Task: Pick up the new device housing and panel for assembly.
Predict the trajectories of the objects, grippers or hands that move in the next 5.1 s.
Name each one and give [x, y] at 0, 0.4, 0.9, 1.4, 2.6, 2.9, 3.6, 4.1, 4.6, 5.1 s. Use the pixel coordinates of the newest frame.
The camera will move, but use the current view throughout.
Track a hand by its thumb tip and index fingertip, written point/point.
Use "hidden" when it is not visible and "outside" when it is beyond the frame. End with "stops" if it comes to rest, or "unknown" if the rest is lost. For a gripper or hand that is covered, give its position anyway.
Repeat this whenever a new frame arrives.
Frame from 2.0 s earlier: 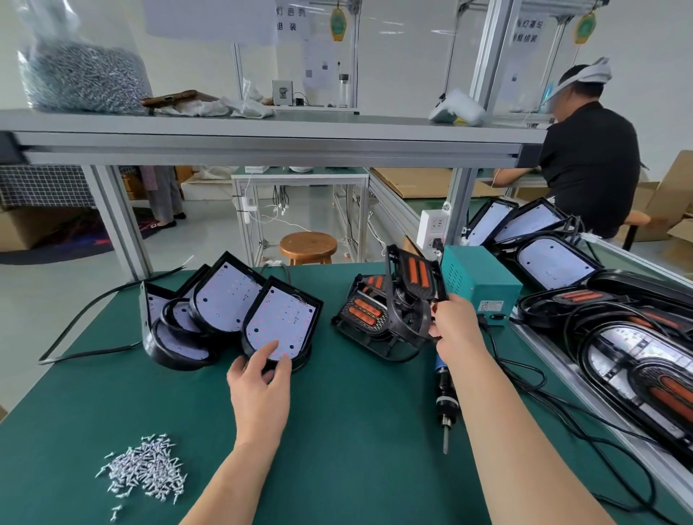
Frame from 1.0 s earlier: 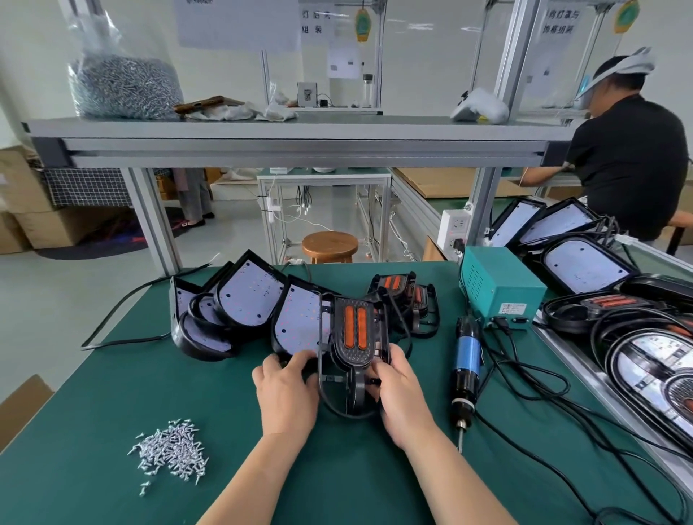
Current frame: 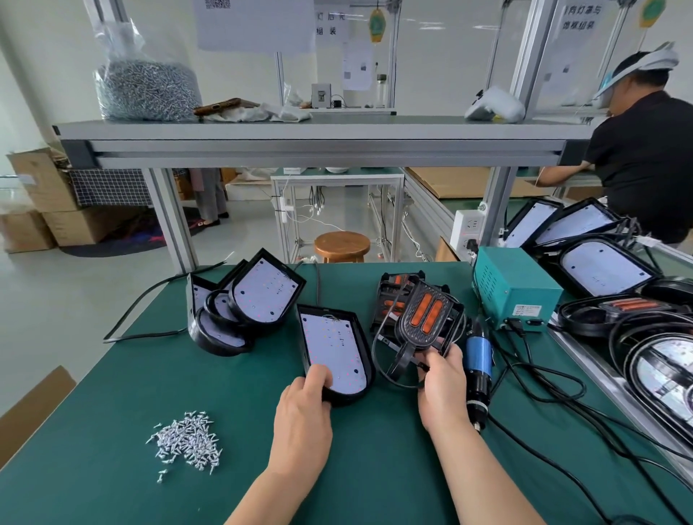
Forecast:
black panel with orange strips: [422, 327] [424, 324] [422, 325] [421, 325] [372, 353] [358, 371] [350, 377] [362, 389] stops
black housing with white LED board: [335, 353] [319, 346] [313, 335] [256, 309] [354, 400] [349, 400] [350, 401] [363, 411] stops
left hand: [320, 403]/[327, 382] [294, 394]/[300, 375] [316, 378]/[308, 366] [257, 342]/[245, 346] [365, 482]/[349, 404] [322, 434]/[321, 363] [320, 383]/[306, 349] [329, 381]/[321, 352] [303, 377]/[327, 405] [228, 394]/[225, 378]
right hand: [423, 354]/[424, 335] [424, 350]/[425, 333] [422, 350]/[424, 330] [421, 351]/[423, 334] [400, 352]/[396, 323] [391, 368]/[383, 343] [384, 373]/[361, 346] [387, 372]/[388, 336] stops

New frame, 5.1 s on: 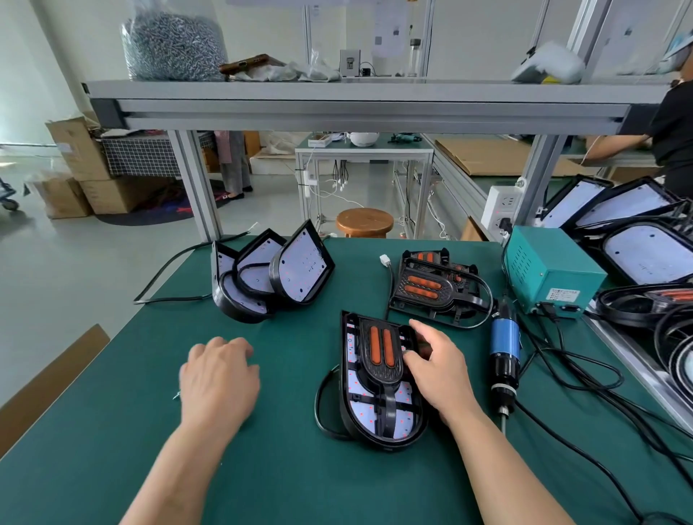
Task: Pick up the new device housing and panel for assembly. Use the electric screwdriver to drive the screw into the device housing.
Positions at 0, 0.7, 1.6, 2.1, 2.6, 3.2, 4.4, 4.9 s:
black housing with white LED board: [382, 384] [382, 384] [381, 383] [399, 379] stops
blue and black electric screwdriver: [505, 350] [505, 350] [505, 350] [501, 329] [516, 348] [543, 327] [507, 346] [507, 348]
left hand: [250, 359]/[248, 344] [215, 379]/[236, 369] [293, 354]/[305, 351] [308, 364]/[321, 354] [313, 361]/[321, 361] [312, 364]/[320, 361] [400, 356]/[422, 333] [415, 344]/[425, 320]
right hand: [406, 349]/[409, 318] [407, 346]/[409, 318] [404, 341]/[408, 318] [479, 311]/[500, 292] [498, 349]/[528, 344] [527, 308]/[526, 297] [523, 313]/[517, 322] [524, 316]/[519, 325]

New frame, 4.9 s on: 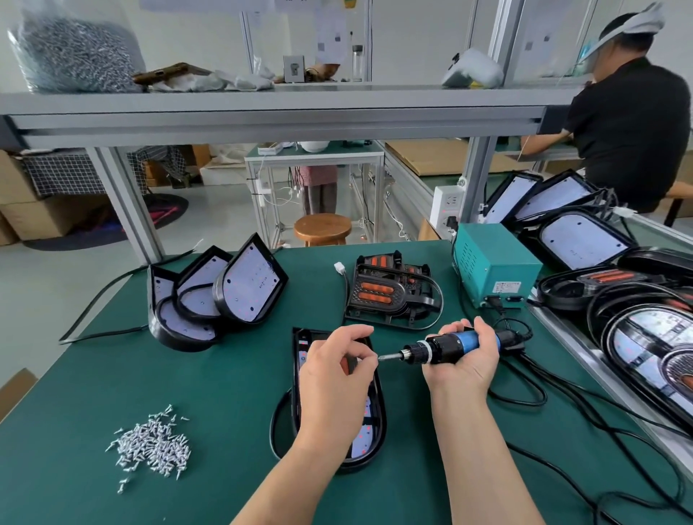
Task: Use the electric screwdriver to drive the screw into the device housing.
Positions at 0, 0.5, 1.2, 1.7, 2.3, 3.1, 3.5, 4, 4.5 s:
black panel with orange strips: [349, 368] [349, 368] [349, 368] [349, 368] [349, 368] [338, 380] stops
black housing with white LED board: [363, 413] [363, 413] [363, 413] [363, 413] [363, 413] [333, 396] stops
blue and black electric screwdriver: [460, 344] [461, 346] [461, 342] [468, 335] [480, 302] [430, 247] [405, 247] [385, 246] [384, 246]
small silver screw: [375, 358] [366, 363] [373, 365] [370, 370] [366, 362] [362, 340] [355, 342] stops
left hand: [369, 355]/[376, 330] [364, 363]/[376, 332] [368, 362]/[372, 333] [361, 375]/[369, 337] [354, 363]/[359, 326] [341, 358]/[314, 354] [336, 356]/[307, 359] stops
right hand: [472, 313]/[469, 321] [466, 314]/[466, 325] [470, 308]/[464, 317] [470, 299]/[469, 308] [476, 267]/[482, 271] [404, 226]/[418, 225] [378, 231]/[391, 226] [356, 237]/[367, 230] [354, 245]/[366, 233]

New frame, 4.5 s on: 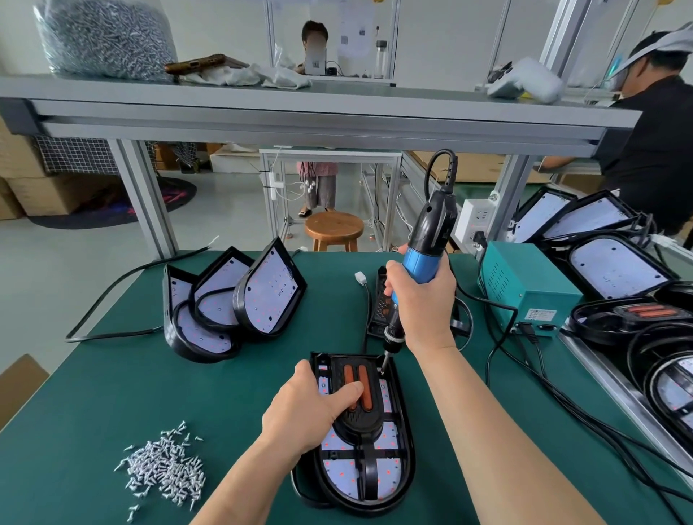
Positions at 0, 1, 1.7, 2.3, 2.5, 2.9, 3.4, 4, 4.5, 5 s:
blue and black electric screwdriver: [420, 267] [395, 267] [484, 385] [478, 390] [477, 390] [476, 389] [477, 390] [505, 389] [518, 393] [515, 397]
small silver screw: hidden hidden hidden hidden hidden hidden hidden [384, 454] [391, 467] [390, 466]
left hand: [360, 376]/[323, 382] [359, 377]/[324, 378] [360, 382]/[335, 372] [190, 400]/[196, 400] [177, 416]/[183, 412] [177, 418]/[182, 421] [195, 402]/[212, 407] [373, 460]/[380, 454] [385, 476]/[394, 476] [383, 471]/[396, 453]
right hand: [390, 265]/[402, 253] [362, 267]/[373, 256] [473, 349]/[473, 352] [472, 351]/[466, 352] [472, 352]/[466, 352] [470, 351]/[465, 352] [471, 352]/[465, 353] [501, 341]/[503, 347] [513, 346]/[518, 352] [509, 350]/[513, 363]

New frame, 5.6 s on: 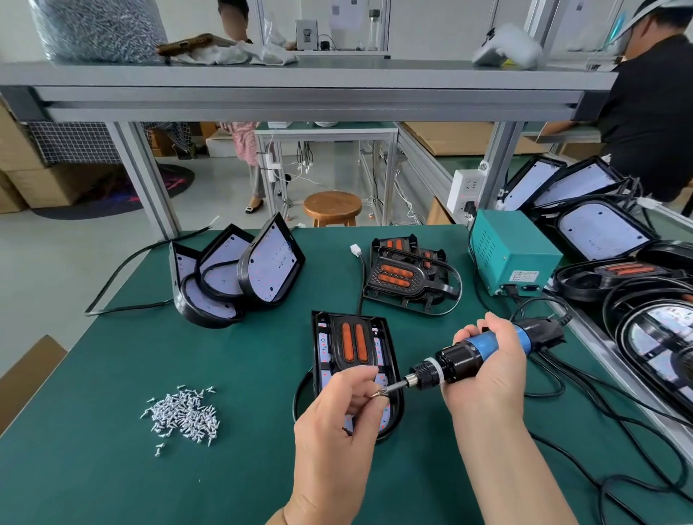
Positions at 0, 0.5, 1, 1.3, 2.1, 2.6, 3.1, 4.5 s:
blue and black electric screwdriver: [479, 349] [493, 319] [465, 302] [453, 297] [430, 295] [458, 311] [492, 339] [469, 338]
small silver screw: [378, 394] [390, 387] [389, 390] [386, 393] hidden hidden hidden hidden
left hand: [380, 398]/[384, 379] [344, 344]/[312, 341] [357, 358]/[326, 347] [359, 358]/[330, 345] [356, 358]/[328, 345] [360, 356]/[328, 342] [340, 338]/[315, 332] [321, 389]/[317, 364]
right hand: [477, 310]/[480, 320] [479, 287]/[491, 288] [439, 279]/[451, 273] [421, 281]/[433, 271] [394, 295]/[404, 283] [428, 295]/[435, 280] [488, 303]/[491, 307] [468, 299]/[465, 306]

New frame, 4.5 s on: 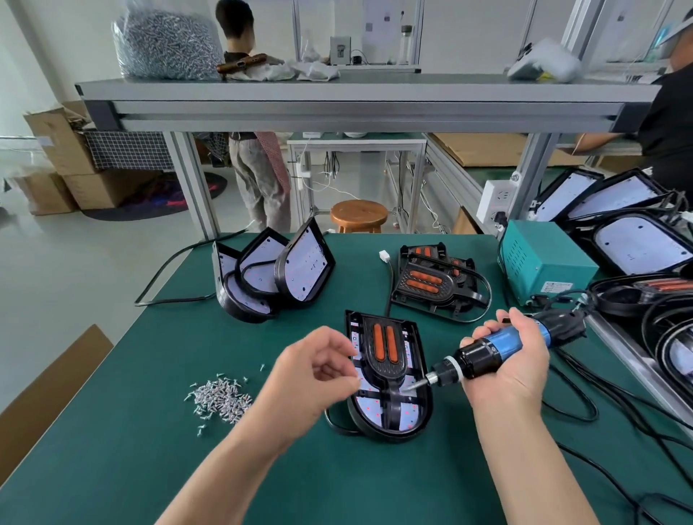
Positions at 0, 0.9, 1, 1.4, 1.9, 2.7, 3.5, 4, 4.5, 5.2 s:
blue and black electric screwdriver: [501, 345] [518, 337] [517, 337] [513, 337] [490, 304] [432, 294] [473, 288] [494, 293] [501, 295] [500, 300]
small silver screw: hidden [401, 391] [401, 391] [401, 394] [384, 386] [367, 389] [375, 382] [379, 376] stops
left hand: [355, 384]/[353, 359] [393, 396]/[399, 371] [390, 394]/[400, 371] [390, 395]/[406, 370] [378, 344]/[353, 350] [378, 351]/[346, 367] [372, 386]/[373, 376] [377, 378]/[380, 380] [380, 378]/[386, 383] [380, 380]/[386, 383]
right hand: [502, 306]/[499, 314] [513, 297]/[517, 302] [512, 297]/[519, 303] [507, 299]/[514, 307] [469, 274]/[481, 275] [403, 274]/[414, 267] [449, 263]/[458, 259] [474, 264]/[481, 262] [484, 266]/[491, 262] [483, 267]/[493, 272]

